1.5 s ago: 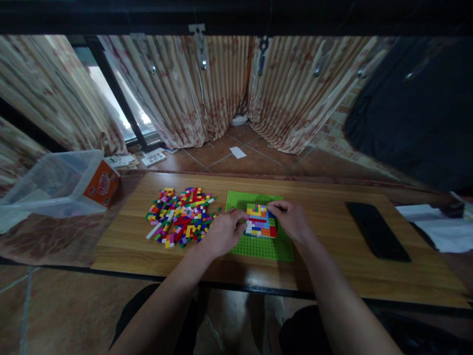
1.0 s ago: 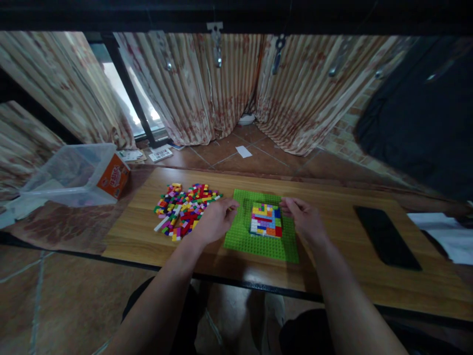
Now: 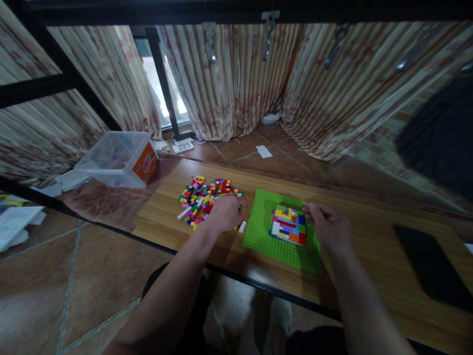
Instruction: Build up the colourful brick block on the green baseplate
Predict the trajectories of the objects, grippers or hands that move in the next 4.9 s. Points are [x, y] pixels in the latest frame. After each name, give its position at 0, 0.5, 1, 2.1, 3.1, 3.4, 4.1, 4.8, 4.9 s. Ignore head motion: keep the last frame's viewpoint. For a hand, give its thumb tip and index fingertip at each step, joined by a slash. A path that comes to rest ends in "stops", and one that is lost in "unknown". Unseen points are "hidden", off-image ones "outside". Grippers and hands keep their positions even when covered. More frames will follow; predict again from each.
small dark green brick: hidden hidden [288, 212] [301, 214] stops
left hand: [239, 210]/[243, 212] [245, 204]/[247, 207] [286, 218]/[284, 216] [277, 215]/[278, 217] [276, 224]/[277, 221] [274, 219]/[276, 218] [232, 210]/[242, 208] [244, 209]/[248, 209] [245, 210]/[248, 209]
right hand: [309, 204]/[303, 208] [310, 204]/[304, 208] [293, 214]/[289, 209] [301, 215]/[299, 215] [296, 214]/[300, 207] [301, 212]/[304, 205] [312, 206]/[313, 206] [307, 206]/[308, 207] [307, 207]/[307, 207]

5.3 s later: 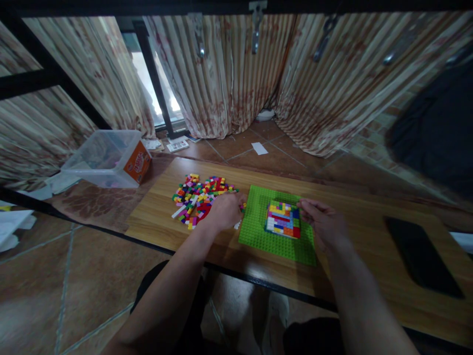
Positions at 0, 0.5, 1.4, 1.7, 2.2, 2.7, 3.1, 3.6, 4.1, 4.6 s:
left hand: [239, 210]/[246, 206] [242, 208]/[245, 206] [274, 210]/[270, 206] [276, 208]/[270, 208] [269, 210]/[267, 206] [267, 209]/[268, 207] [268, 211]/[269, 209] [270, 214]/[272, 213] [275, 211]/[272, 207] [283, 212]/[279, 203]
right hand: [300, 202]/[300, 202] [300, 202]/[300, 201] [269, 213]/[264, 209] [280, 211]/[278, 208] [299, 210]/[296, 208] [294, 210]/[295, 207] [293, 211]/[297, 205] [292, 212]/[295, 205] [286, 208]/[282, 205] [278, 214]/[273, 211]

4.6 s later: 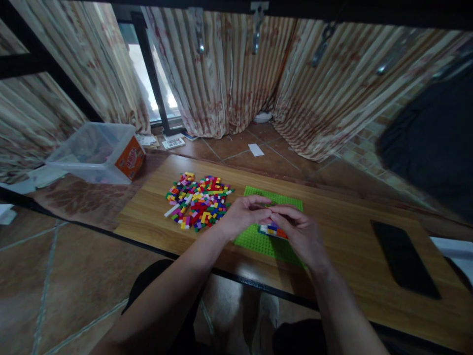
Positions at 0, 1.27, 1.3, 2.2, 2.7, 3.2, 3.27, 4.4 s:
left hand: [277, 214]/[273, 205] [263, 212]/[264, 211] [263, 212]/[263, 211] [264, 217]/[267, 213] [214, 204]/[223, 204] [220, 210]/[228, 212] [221, 210]/[229, 212] [240, 205]/[241, 209]
right hand: [272, 215]/[267, 212] [280, 212]/[281, 210] [280, 212]/[281, 210] [280, 211]/[284, 206] [293, 206]/[296, 205] [291, 207]/[295, 206] [291, 206]/[295, 206] [296, 202]/[296, 202]

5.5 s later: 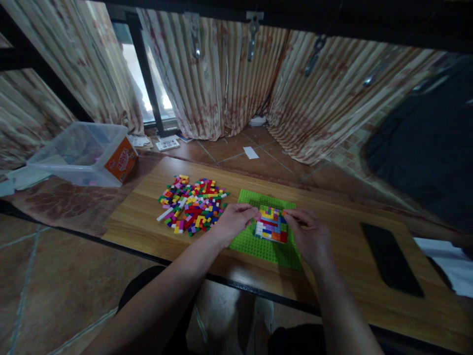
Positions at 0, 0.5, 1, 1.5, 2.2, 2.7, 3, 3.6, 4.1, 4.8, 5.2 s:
left hand: [262, 211]/[260, 220] [267, 213]/[263, 223] [265, 216]/[262, 225] [258, 213]/[256, 220] [210, 210]/[220, 209] [224, 206]/[224, 208] [235, 204]/[238, 205] [268, 211]/[263, 216] [270, 212]/[265, 218] [262, 215]/[263, 219] [262, 219]/[264, 220]
right hand: [286, 215]/[282, 214] [279, 216]/[278, 216] [276, 215]/[279, 212] [276, 215]/[279, 211] [289, 208]/[291, 209] [287, 208]/[288, 210] [292, 206]/[292, 207] [262, 218]/[261, 217] [265, 219]/[262, 216] [281, 219]/[280, 218] [276, 218]/[276, 217]

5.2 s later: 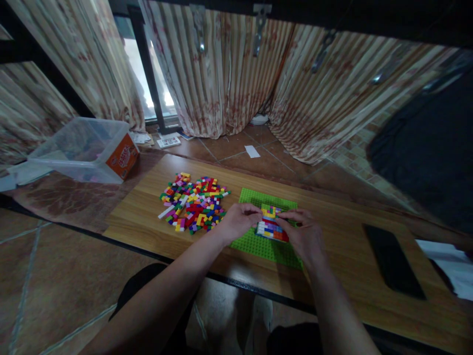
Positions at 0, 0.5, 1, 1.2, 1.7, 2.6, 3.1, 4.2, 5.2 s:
left hand: [264, 218]/[265, 219] [264, 219]/[265, 221] [263, 220]/[264, 219] [264, 220]/[264, 217] [264, 224]/[265, 223] [210, 212]/[219, 213] [219, 222]/[218, 224] [221, 213]/[224, 215] [269, 213]/[266, 208]

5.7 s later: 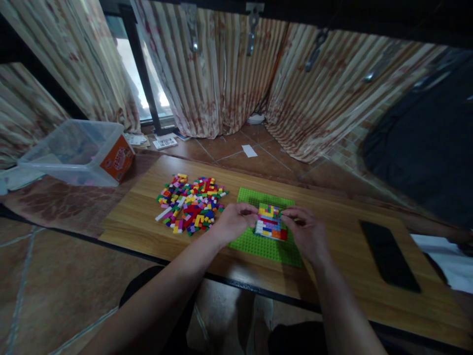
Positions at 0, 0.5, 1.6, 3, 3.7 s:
left hand: [259, 218]/[260, 216] [260, 220]/[262, 218] [228, 210]/[239, 208] [265, 211]/[266, 216] [269, 209]/[266, 215]
right hand: [283, 216]/[280, 216] [278, 216]/[280, 213] [288, 213]/[291, 207] [277, 213]/[275, 210] [269, 218]/[267, 213]

